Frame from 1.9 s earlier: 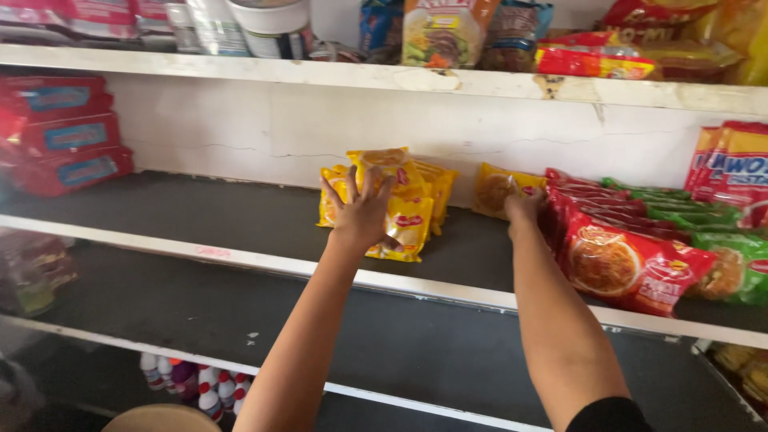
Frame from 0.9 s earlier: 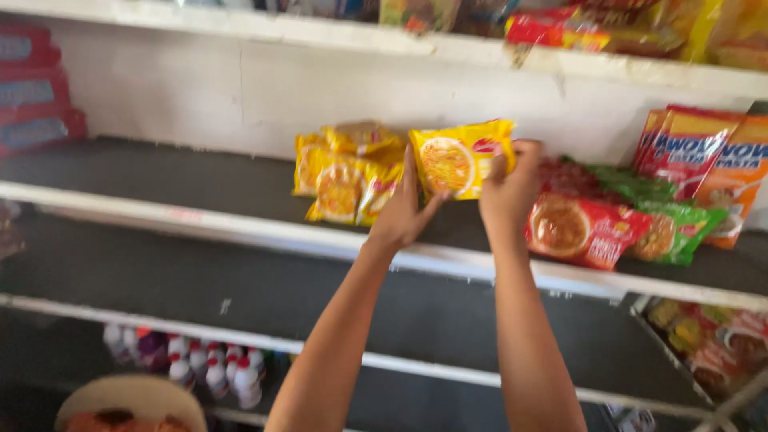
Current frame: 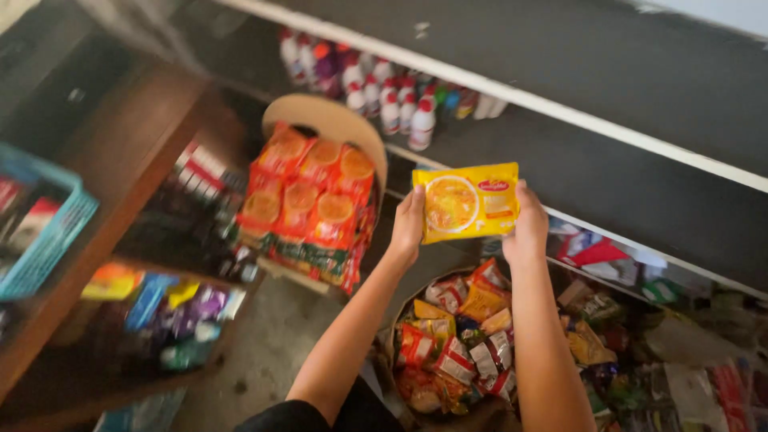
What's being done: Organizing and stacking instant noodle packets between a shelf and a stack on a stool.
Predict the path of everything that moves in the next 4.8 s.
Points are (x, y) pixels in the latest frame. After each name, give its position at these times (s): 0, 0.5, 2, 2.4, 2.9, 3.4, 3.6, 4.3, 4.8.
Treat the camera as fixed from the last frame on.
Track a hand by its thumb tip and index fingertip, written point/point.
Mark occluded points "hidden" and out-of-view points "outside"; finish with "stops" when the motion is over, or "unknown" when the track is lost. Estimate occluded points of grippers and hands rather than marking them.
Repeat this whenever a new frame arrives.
yellow noodle packet: (467, 203) (367, 195) (270, 155) stops
left hand: (417, 190)/(435, 195) (340, 213)/(350, 206) (355, 82)/(353, 25) outside outside outside outside outside outside
right hand: (523, 185)/(513, 183) (381, 198)/(386, 186) (369, 85)/(362, 37) outside outside outside outside outside (448, 35)/(447, 39)

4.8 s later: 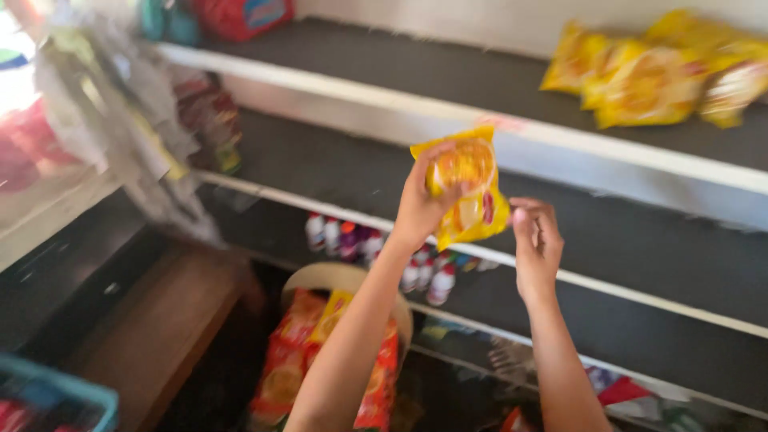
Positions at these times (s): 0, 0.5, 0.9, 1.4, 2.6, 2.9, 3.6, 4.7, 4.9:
yellow noodle packet: (463, 187) (361, 288) (341, 282) (321, 282) stops
yellow noodle packet: (648, 86) (648, 86) (648, 86) (648, 86) (648, 86) (616, 94) (397, 269) (392, 292) (385, 287)
left hand: (466, 186)/(452, 147) (348, 309)/(339, 282) (328, 307)/(331, 279) (339, 292)/(331, 264) (584, 134)/(586, 101) (551, 94)/(551, 77) (392, 254)/(397, 240) (359, 321)/(366, 295) (372, 304)/(366, 270)
right hand: (518, 214)/(514, 215) (366, 299)/(378, 283) (342, 302)/(342, 283) (342, 293)/(344, 267) (611, 151)/(632, 111) (607, 139)/(668, 94) (403, 280)/(406, 249) (379, 306)/(380, 287) (378, 292)/(378, 269)

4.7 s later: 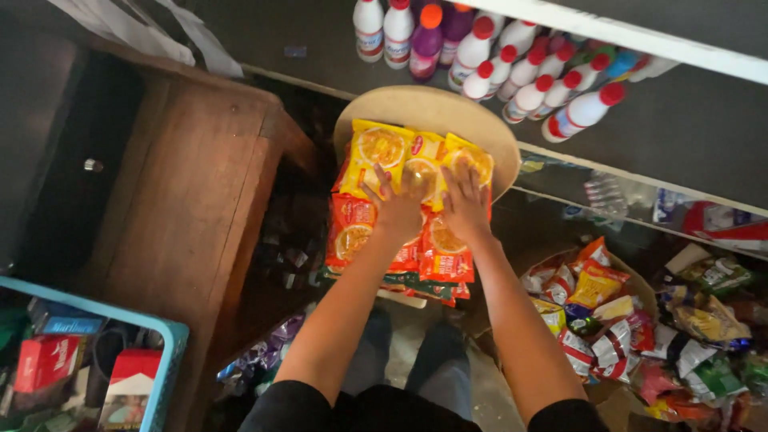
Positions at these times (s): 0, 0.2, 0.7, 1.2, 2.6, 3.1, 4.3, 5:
yellow noodle packet: (464, 174) (458, 159) stops
yellow noodle packet: hidden hidden hidden hidden (492, 205) (363, 248) (351, 204) (351, 204)
left hand: (417, 215)/(426, 178) (439, 203)/(429, 151) unknown

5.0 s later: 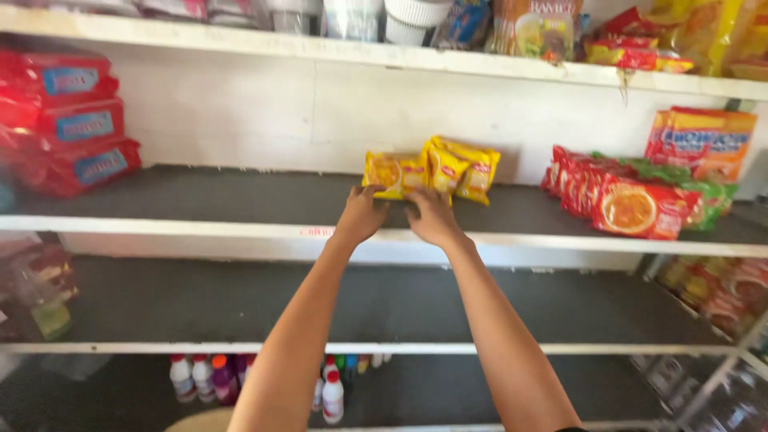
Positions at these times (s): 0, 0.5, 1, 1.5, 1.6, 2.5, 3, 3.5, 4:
yellow noodle packet: (397, 174) (395, 177) (399, 180) (376, 160) (339, 192) outside outside outside hidden
left hand: (389, 204)/(381, 186) (383, 204)/(371, 185) (388, 196)/(370, 176) (357, 177)/(345, 149) (314, 196)/(310, 171) outside outside outside (231, 423)/(224, 380)
right hand: (407, 207)/(406, 194) (396, 214)/(393, 207) (400, 214)/(410, 177) (451, 185)/(478, 166) (443, 198)/(453, 185) outside/(294, 431) outside outside (231, 412)/(225, 381)

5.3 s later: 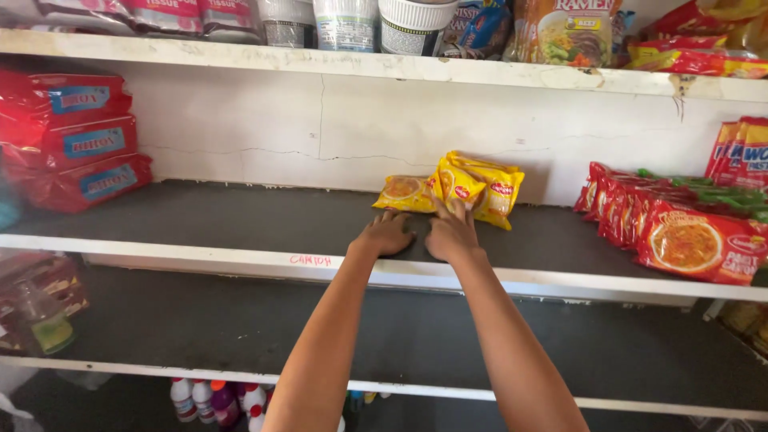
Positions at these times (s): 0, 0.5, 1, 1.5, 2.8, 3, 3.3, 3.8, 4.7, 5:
yellow noodle packet: (406, 193) (406, 193) (402, 211) (353, 297) outside outside outside stops
yellow noodle packet: (497, 196) (497, 196) (497, 196) (497, 196) (497, 196) (497, 196) (497, 196) (497, 196) (497, 196) (473, 184)
left hand: (415, 235)/(406, 213) (414, 234)/(407, 212) (393, 220)/(395, 198) (324, 307)/(334, 289) outside outside outside (372, 288)/(367, 249) (463, 239)/(464, 202) (454, 236)/(454, 202)
right hand: (433, 237)/(431, 224) (430, 233)/(432, 208) (415, 221)/(397, 215) (391, 288)/(369, 273) outside outside outside (385, 288)/(379, 252) (481, 201)/(526, 161) (473, 197)/(494, 162)

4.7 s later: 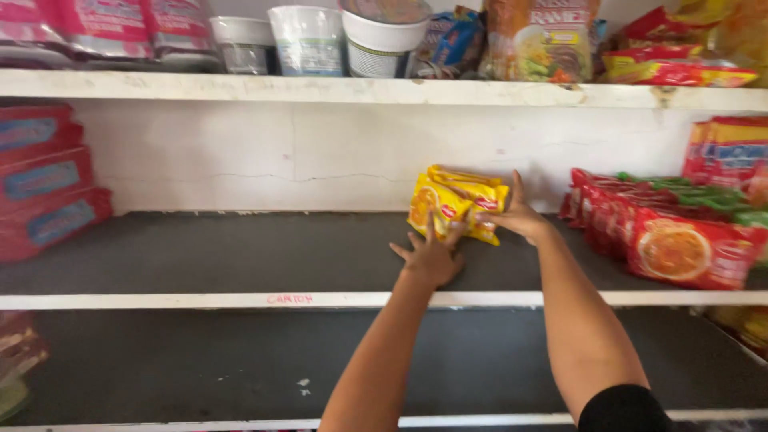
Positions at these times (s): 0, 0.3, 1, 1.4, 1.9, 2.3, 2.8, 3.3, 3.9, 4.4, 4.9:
yellow noodle packet: (437, 208) (437, 208) (411, 210) (329, 225) (216, 352) outside outside outside outside hidden hidden
yellow noodle packet: (482, 206) (472, 206) (467, 239) (385, 227) (333, 214) (333, 214) (333, 214) (333, 214) (333, 214) (333, 214) (361, 197)
bunch of yellow noodle packets: (466, 178) (461, 180) (447, 204) (380, 249) (349, 226) (349, 226) (349, 226) (349, 226) (349, 226) (349, 226) (352, 216)
left hand: (464, 260)/(463, 221) (455, 258)/(452, 222) (417, 233)/(406, 204) (334, 242)/(328, 219) (234, 378)/(237, 368) outside outside outside outside/(217, 421) (343, 324)/(334, 265) (380, 242)/(355, 211)
right hand: (478, 218)/(521, 173) (470, 213)/(488, 175) (452, 222)/(479, 207) (402, 215)/(453, 211) (325, 327)/(299, 314) outside outside outside outside (357, 323)/(343, 281) (378, 229)/(390, 179)

